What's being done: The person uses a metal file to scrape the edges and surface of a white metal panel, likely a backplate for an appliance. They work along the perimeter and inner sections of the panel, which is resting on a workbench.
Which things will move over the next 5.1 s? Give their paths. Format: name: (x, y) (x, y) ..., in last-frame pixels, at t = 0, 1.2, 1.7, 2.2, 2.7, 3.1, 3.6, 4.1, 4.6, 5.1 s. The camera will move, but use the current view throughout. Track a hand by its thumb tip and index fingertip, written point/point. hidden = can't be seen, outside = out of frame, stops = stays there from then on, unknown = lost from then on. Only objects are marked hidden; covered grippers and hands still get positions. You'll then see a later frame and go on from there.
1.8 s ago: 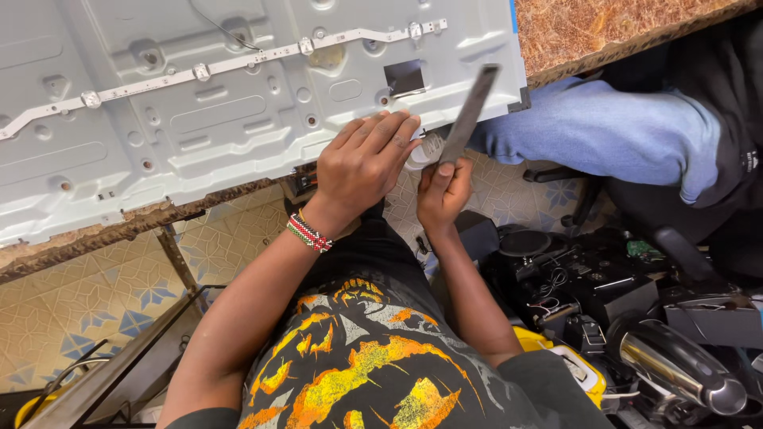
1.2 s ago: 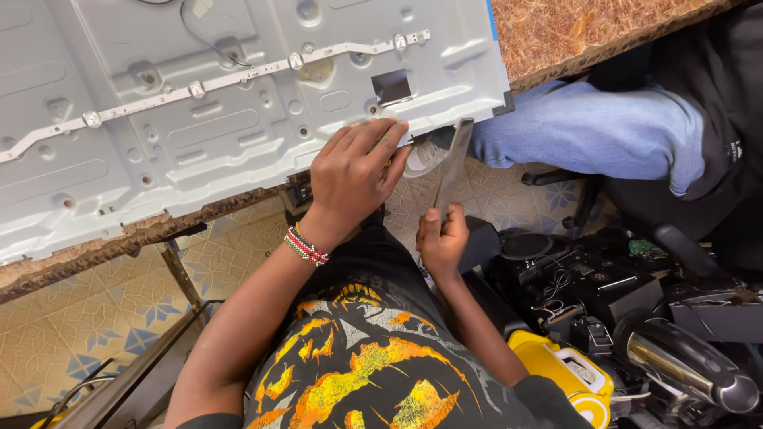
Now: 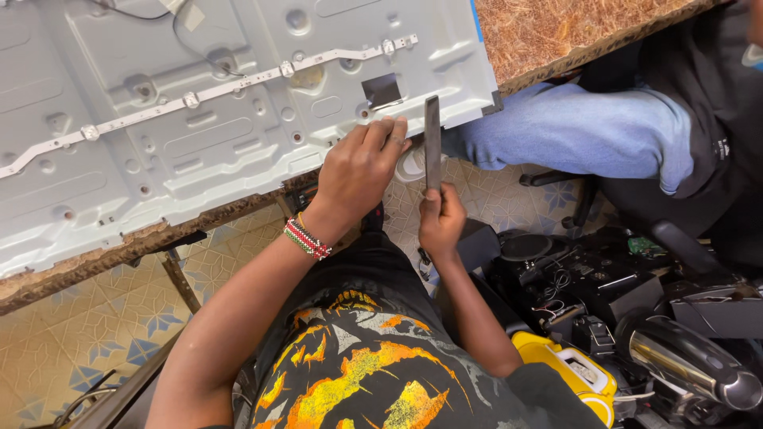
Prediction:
flat metal file: (433, 179) (487, 189) (435, 155) (428, 174) (453, 226) (478, 235) (506, 238) (505, 245) (503, 238) (578, 250)
left hand: (407, 138)/(400, 122) (447, 188)/(458, 167) (400, 149)/(396, 121) (392, 145)/(398, 123) (383, 143)/(397, 123) (381, 146)/(398, 123) (379, 147)/(398, 123) (381, 144)/(398, 120) (383, 142)/(400, 122) (375, 143)/(396, 125)
right hand: (433, 190)/(424, 195) (480, 205)/(469, 212) (431, 169)/(428, 170) (424, 175)/(421, 178) (454, 225)/(424, 237) (475, 233)/(442, 215) (488, 217)/(452, 203) (489, 226)/(454, 213) (481, 207)/(451, 202) (572, 250)/(528, 191)

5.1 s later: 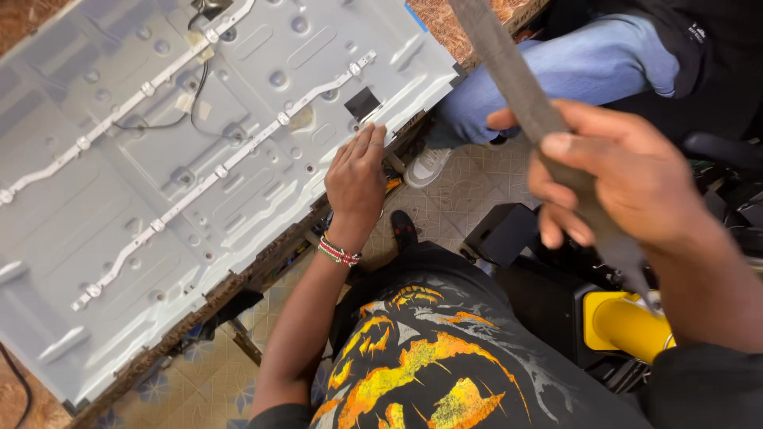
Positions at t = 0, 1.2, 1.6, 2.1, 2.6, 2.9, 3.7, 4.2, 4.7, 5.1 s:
flat metal file: (554, 145) (434, 136) (428, 172) (463, 165) (460, 156) (453, 139) (432, 128) (466, 157) (432, 139) (446, 134)
left hand: (369, 152)/(381, 130) (371, 156)/(378, 128) (377, 155)/(380, 126) (410, 133)/(419, 100) (419, 134)/(426, 113) (407, 131)/(400, 113) (405, 139)/(402, 121) (403, 137)/(400, 117) (398, 143)/(401, 119) (398, 142)/(399, 118)
right hand: (546, 145)/(496, 120) (428, 143)/(427, 132) (423, 173)/(425, 163) (454, 173)/(451, 164) (455, 163)/(448, 157) (450, 142)/(455, 117) (430, 135)/(417, 101) (465, 167)/(460, 131) (431, 150)/(423, 117) (445, 146)/(437, 113)

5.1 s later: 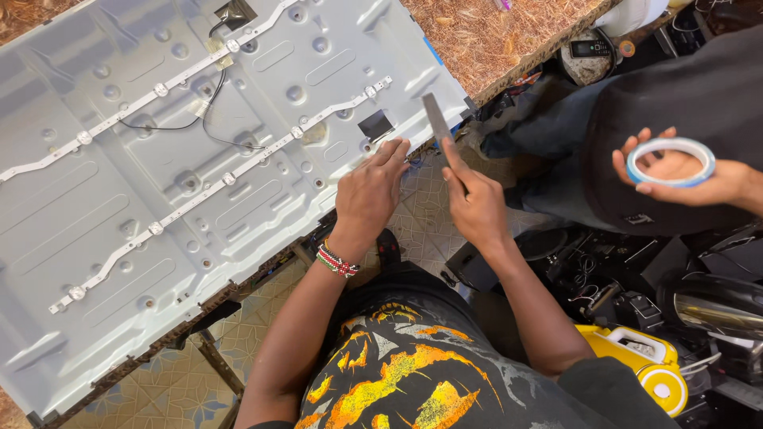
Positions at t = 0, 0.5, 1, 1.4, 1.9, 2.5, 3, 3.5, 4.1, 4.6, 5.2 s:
flat metal file: (453, 161) (448, 155) (490, 208) (483, 197) (474, 163) (348, 221) (380, 241) (355, 234) (347, 228) (372, 224) (347, 225)
left hand: (407, 164)/(409, 141) (407, 167)/(410, 143) (423, 168)/(418, 138) (437, 174)/(441, 139) (408, 202)/(416, 176) (312, 230)/(307, 217) stops
right hand: (451, 172)/(446, 140) (446, 167)/(441, 133) (493, 212)/(492, 180) (481, 205)/(483, 175) (476, 170)/(478, 132) (352, 235)/(336, 209) (382, 254)/(370, 227) (359, 245)/(348, 216) (354, 241)/(338, 215) (379, 239)/(368, 212) (352, 238)/(338, 217)

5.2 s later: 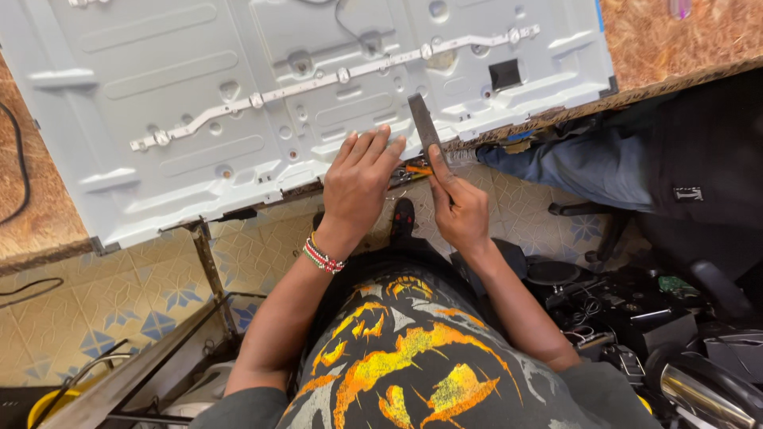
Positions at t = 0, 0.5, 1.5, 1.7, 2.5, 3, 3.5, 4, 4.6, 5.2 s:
flat metal file: (438, 164) (442, 150) (467, 240) (472, 235) (453, 200) (479, 246) (441, 209) (456, 216) (497, 232) (431, 158)
left hand: (403, 156)/(403, 136) (403, 156)/(402, 137) (446, 160)/(443, 135) (445, 161)/(462, 136) (423, 155)/(418, 127) (421, 154)/(418, 127) (407, 150)/(418, 128) (409, 148)/(421, 123) (407, 148)/(416, 129) (406, 145)/(414, 126)
right hand: (435, 181)/(433, 153) (441, 165)/(442, 137) (462, 249)/(469, 222) (464, 244)/(475, 215) (449, 207)/(455, 181) (484, 213)/(446, 193) (434, 163)/(411, 159) (437, 173)/(427, 172) (505, 202)/(462, 188) (435, 160)/(421, 165)

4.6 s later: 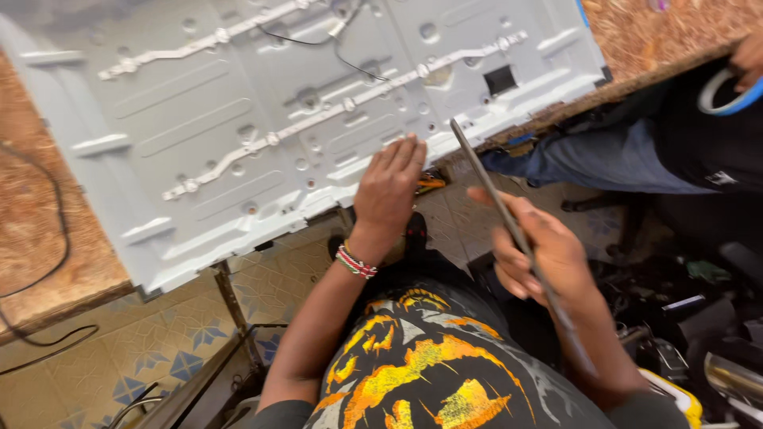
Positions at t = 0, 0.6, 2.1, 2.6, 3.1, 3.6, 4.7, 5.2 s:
flat metal file: (515, 232) (439, 170) (461, 193) (466, 209) (470, 209) (473, 208) (469, 211) (468, 218)
left hand: (415, 163)/(422, 143) (413, 160)/(420, 141) (412, 162)/(417, 139) (429, 170)/(422, 138) (431, 169)/(436, 161) (430, 173)/(438, 165) (439, 164)/(437, 140) (441, 153)/(436, 150)
right hand: (519, 203)/(475, 194) (443, 171)/(431, 177) (461, 186)/(458, 201) (467, 205)/(457, 215) (476, 206)/(458, 215) (478, 207)/(461, 216) (473, 212)/(452, 225) (471, 219)/(448, 235)

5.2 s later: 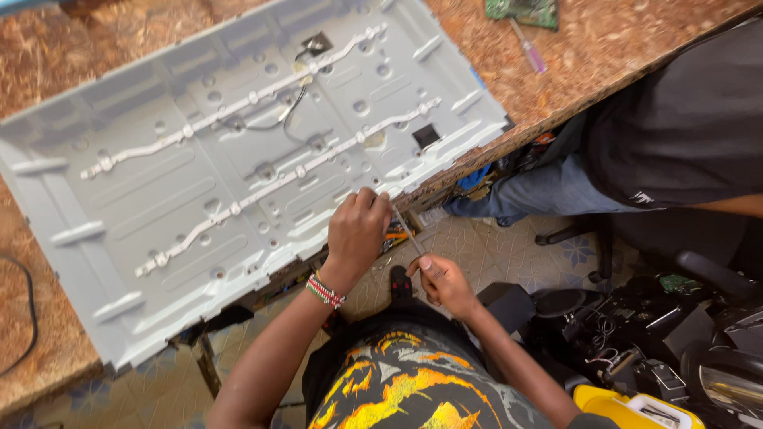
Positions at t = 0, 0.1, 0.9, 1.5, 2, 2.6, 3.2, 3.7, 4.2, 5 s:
flat metal file: (423, 256) (431, 273) (439, 255) (480, 268) (431, 229) (405, 221) (432, 226) (401, 229) (403, 222) (428, 241)
left hand: (386, 203)/(381, 201) (384, 202)/(380, 200) (382, 216)/(390, 194) (393, 212)/(387, 196) (398, 200)/(380, 200) (384, 208)/(376, 203) (397, 200)/(395, 192) (370, 219)/(376, 192) (366, 219)/(378, 193) (401, 197)/(400, 186)
right hand: (425, 257)/(410, 275) (432, 263)/(418, 289) (406, 230)/(391, 231) (457, 245)/(422, 235) (422, 236)/(425, 215) (403, 221)/(396, 220) (434, 229)/(419, 226) (395, 229)/(394, 228) (399, 220)/(396, 222) (429, 242)/(421, 248)

